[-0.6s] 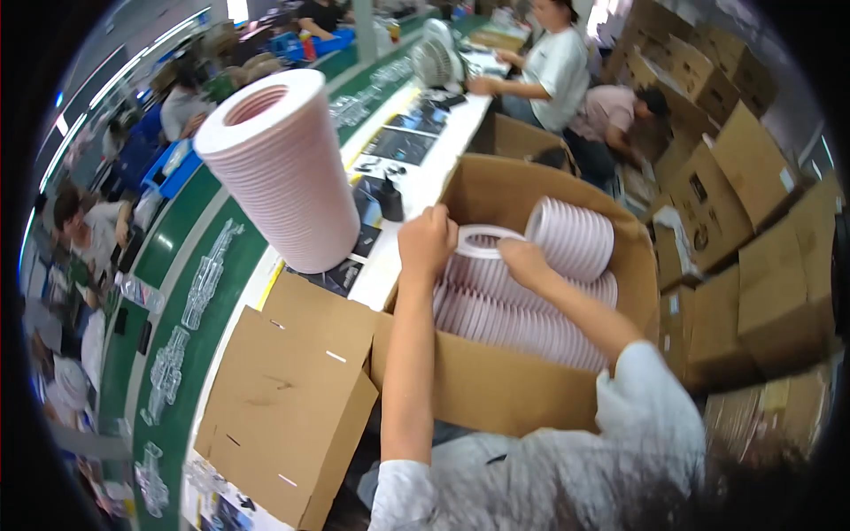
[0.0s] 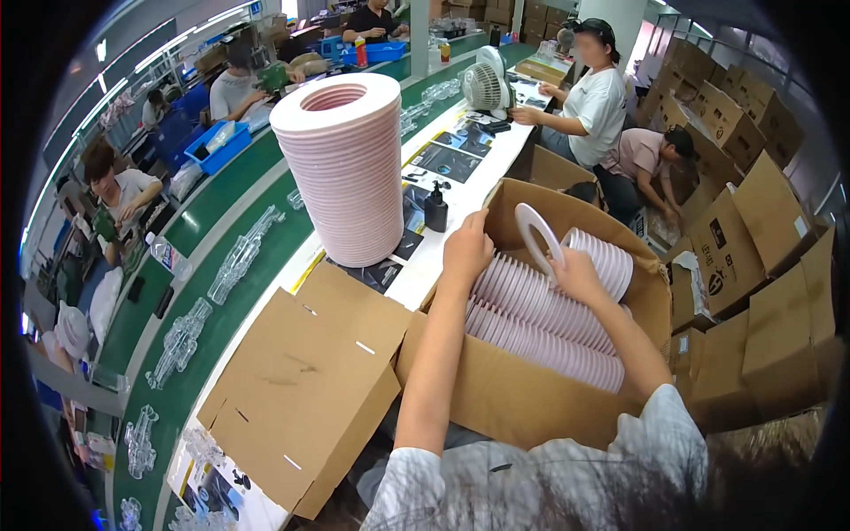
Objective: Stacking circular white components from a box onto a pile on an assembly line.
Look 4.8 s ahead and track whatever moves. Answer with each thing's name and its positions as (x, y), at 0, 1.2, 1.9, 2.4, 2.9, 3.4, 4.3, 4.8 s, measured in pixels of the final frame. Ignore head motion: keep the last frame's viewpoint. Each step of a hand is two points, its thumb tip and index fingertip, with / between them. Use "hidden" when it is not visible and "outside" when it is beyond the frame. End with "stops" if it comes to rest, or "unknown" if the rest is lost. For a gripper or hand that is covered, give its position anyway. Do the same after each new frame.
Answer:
white plastic ring: (539, 240) (388, 46) (330, 97) (337, 94) stops
white plastic ring: (624, 276) (624, 276) (624, 276) (624, 276) (624, 276) (624, 276) (641, 273) (538, 276)
left hand: (487, 236)/(484, 212) (507, 238)/(500, 211) (507, 250)/(495, 227) (512, 248)/(502, 223) (505, 246)/(505, 233) (506, 259)/(504, 257) (524, 277)/(524, 263) (529, 275)/(529, 273)
right hand: (556, 267)/(553, 260) (404, 34)/(404, 11) (344, 91)/(340, 77) (347, 93)/(343, 79) (359, 82)/(354, 59) (581, 236)/(581, 229) (650, 262)/(651, 264) (565, 266)/(569, 262)

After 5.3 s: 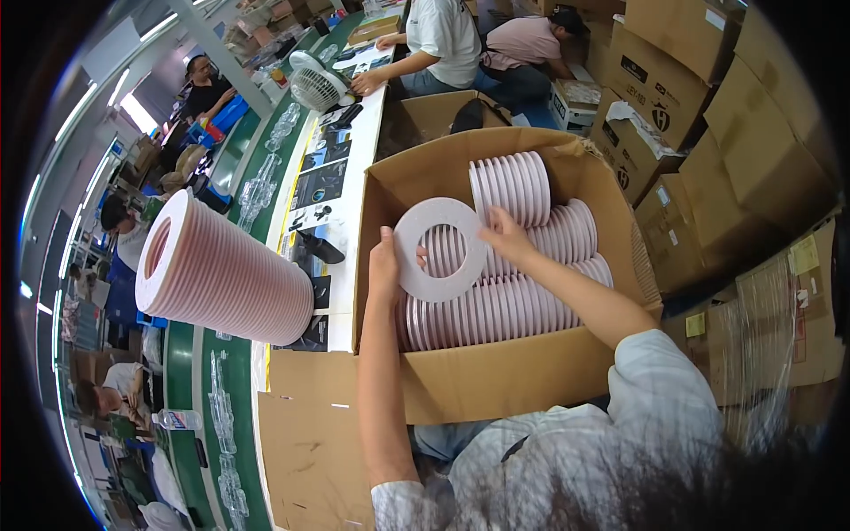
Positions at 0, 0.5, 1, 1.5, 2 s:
white plastic ring: (441, 250) (463, 271) (457, 267) (438, 193) (444, 238)
left hand: (384, 227)/(417, 246) (413, 235)/(428, 249) (415, 237)/(420, 244) (356, 240)/(359, 235) (374, 237)/(374, 235)
right hand: (472, 233)/(481, 209) (473, 250)/(473, 243) (474, 268)/(478, 262) (452, 232)/(450, 230) (469, 245)/(469, 245)

